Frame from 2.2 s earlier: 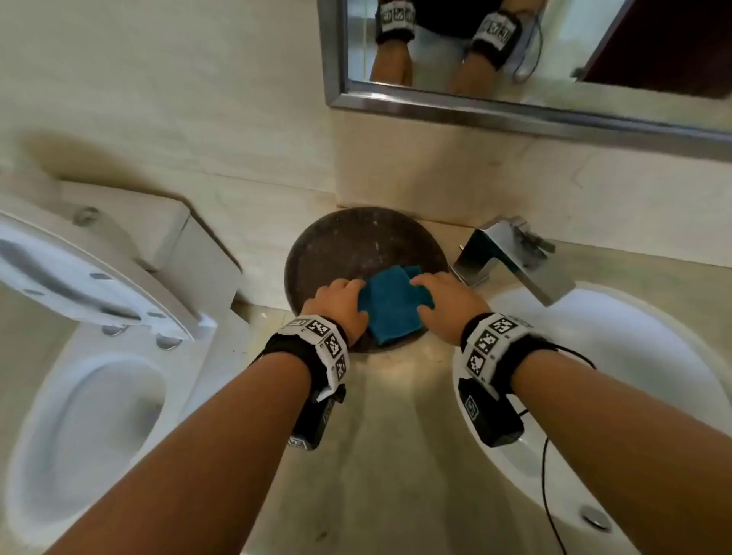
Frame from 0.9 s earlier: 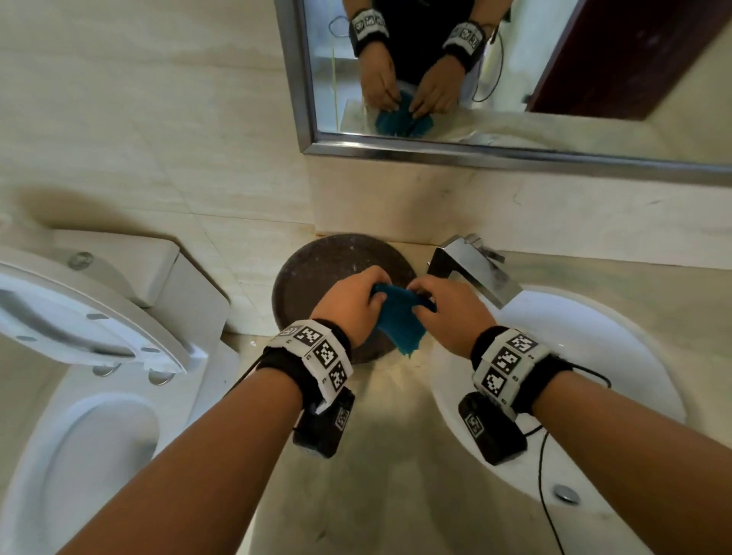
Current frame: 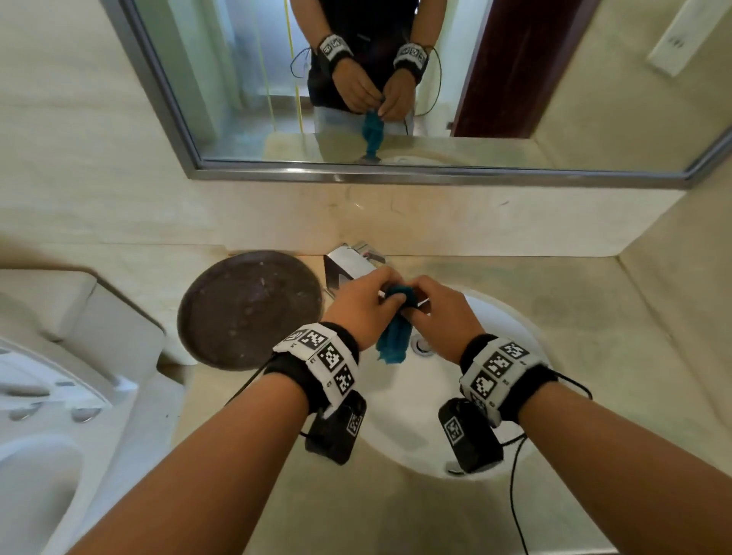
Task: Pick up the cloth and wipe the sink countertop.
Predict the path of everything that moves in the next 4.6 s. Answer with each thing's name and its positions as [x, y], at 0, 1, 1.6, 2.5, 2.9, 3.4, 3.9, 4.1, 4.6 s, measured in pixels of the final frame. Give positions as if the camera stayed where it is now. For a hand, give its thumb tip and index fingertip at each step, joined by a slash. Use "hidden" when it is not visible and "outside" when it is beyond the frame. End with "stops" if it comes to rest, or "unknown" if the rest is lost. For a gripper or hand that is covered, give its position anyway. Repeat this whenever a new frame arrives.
blue cloth: [396, 327] [477, 306] [437, 281] [416, 268] [409, 271] [408, 272] [408, 270] [424, 266] [393, 266]
left hand: [402, 292]/[404, 286] [440, 306]/[431, 285] [408, 285]/[397, 262] [401, 286]/[384, 264] [400, 292]/[383, 268] [401, 293]/[382, 269] [401, 280]/[385, 263] [401, 280]/[384, 262] [393, 304]/[376, 282]
right hand: [403, 302]/[400, 293] [484, 283]/[478, 265] [439, 264]/[428, 251] [426, 273]/[408, 260] [417, 276]/[402, 257] [424, 277]/[400, 261] [420, 276]/[399, 259] [438, 276]/[418, 258] [405, 270]/[389, 254]

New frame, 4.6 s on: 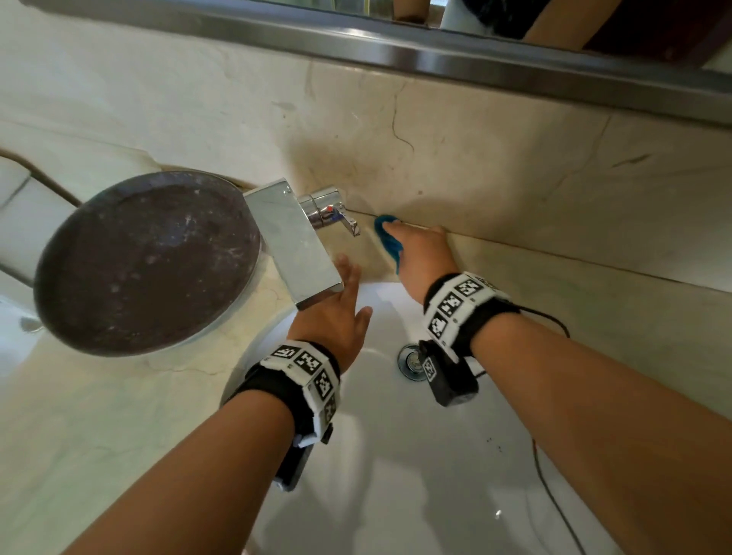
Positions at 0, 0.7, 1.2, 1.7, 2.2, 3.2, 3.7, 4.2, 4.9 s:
blue cloth: [389, 238] [469, 262] [450, 256] [424, 247] [431, 251] [507, 271] [462, 255] [521, 270] [517, 262]
left hand: [367, 302]/[353, 259] [398, 277]/[390, 239] [412, 266]/[399, 227] [419, 268]/[400, 226] [419, 269]/[403, 227] [419, 271]/[403, 228] [464, 275]/[451, 233] stops
right hand: [406, 248]/[389, 217] [487, 286]/[468, 242] [466, 269]/[449, 230] [440, 273]/[422, 230] [443, 274]/[427, 233] [514, 300]/[510, 252] [471, 278]/[462, 238] [525, 304]/[526, 254] [524, 294]/[524, 246]

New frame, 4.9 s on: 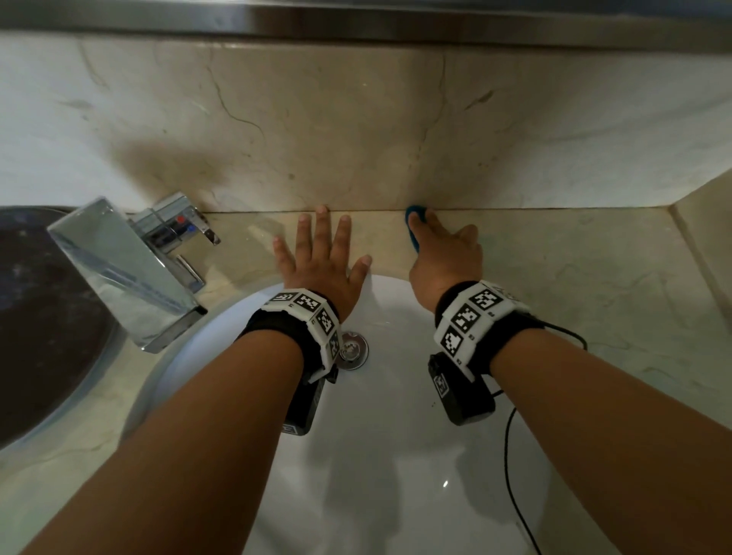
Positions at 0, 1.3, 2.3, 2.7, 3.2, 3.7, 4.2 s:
blue cloth: [414, 225] [362, 229] [400, 223] [392, 223] [382, 230] [413, 222] [419, 224]
right hand: [428, 256]/[417, 208] [380, 255]/[360, 211] [423, 249]/[402, 205] [413, 249]/[392, 209] [407, 259]/[379, 215] [429, 258]/[412, 209] [442, 251]/[419, 204]

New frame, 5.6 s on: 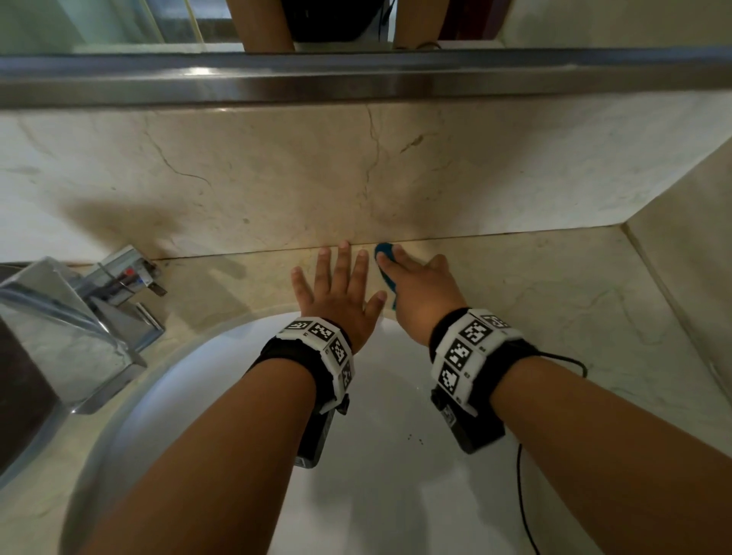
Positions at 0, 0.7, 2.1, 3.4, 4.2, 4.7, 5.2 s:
blue cloth: [385, 266] [415, 269] [403, 265] [479, 263] [492, 286] [485, 284] [470, 289]
left hand: [382, 289]/[362, 248] [382, 289]/[362, 248] [382, 289]/[362, 248] [381, 288]/[362, 249] [445, 299]/[425, 256] [446, 300]/[425, 255] [452, 302]/[426, 255]
right hand: [402, 292]/[379, 245] [426, 297]/[409, 252] [419, 304]/[399, 252] [503, 303]/[480, 248] [499, 295]/[486, 262] [488, 285]/[492, 269] [479, 290]/[462, 268]

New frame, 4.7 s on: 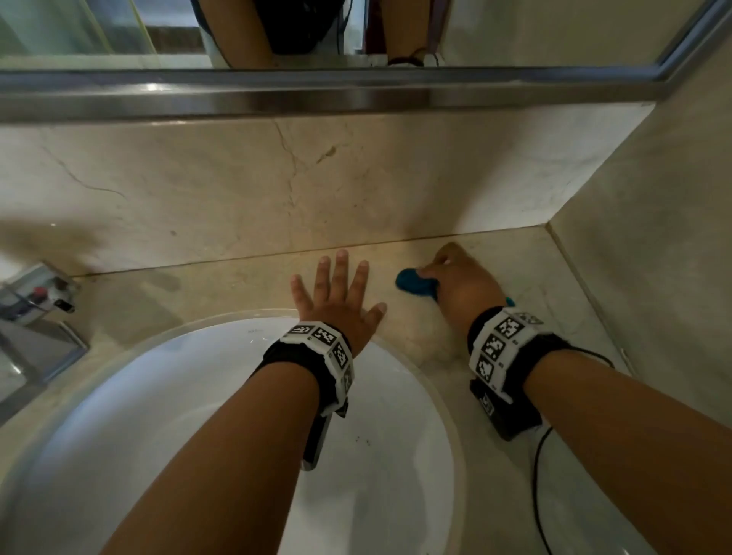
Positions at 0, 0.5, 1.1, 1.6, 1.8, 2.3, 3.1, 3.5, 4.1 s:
blue cloth: [422, 285] [407, 290] [399, 261] [402, 289] [396, 266] [396, 274] [396, 271] [387, 271] [389, 278]
left hand: [383, 301]/[363, 259] [388, 304]/[364, 259] [400, 318]/[365, 260] stops
right hand: [424, 285]/[429, 270] [414, 290]/[400, 270] [412, 261]/[410, 244] [409, 284]/[403, 266] [409, 266]/[404, 247] [407, 276]/[395, 250] [411, 272]/[397, 249] [398, 276]/[376, 256] [399, 283]/[384, 260]

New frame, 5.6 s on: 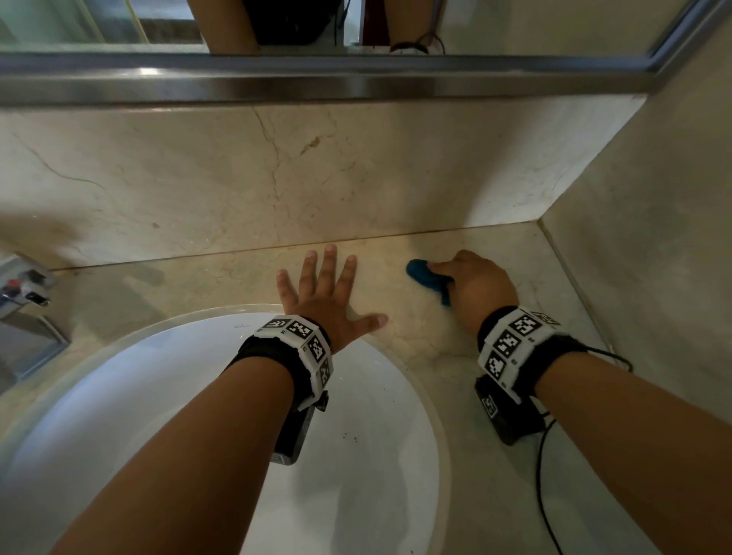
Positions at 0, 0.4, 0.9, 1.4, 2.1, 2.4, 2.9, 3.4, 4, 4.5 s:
blue cloth: [430, 277] [411, 260] [411, 258] [408, 275] [404, 300] [409, 262] [422, 276] [426, 332] [434, 384] [481, 289]
left hand: [387, 314]/[352, 254] [408, 324]/[364, 259] [410, 336]/[364, 259] [409, 334]/[366, 258] [408, 337]/[365, 259] [409, 336]/[365, 259] [408, 354]/[365, 260] [406, 366]/[371, 269] [402, 314]/[381, 272] [429, 342]/[388, 272]
right hand: [438, 280]/[437, 269] [421, 268]/[413, 241] [429, 270]/[412, 235] [425, 276]/[403, 254] [419, 301]/[394, 277] [423, 279]/[407, 245] [440, 282]/[424, 260] [445, 328]/[424, 306] [455, 370]/[424, 363] [497, 292]/[483, 270]

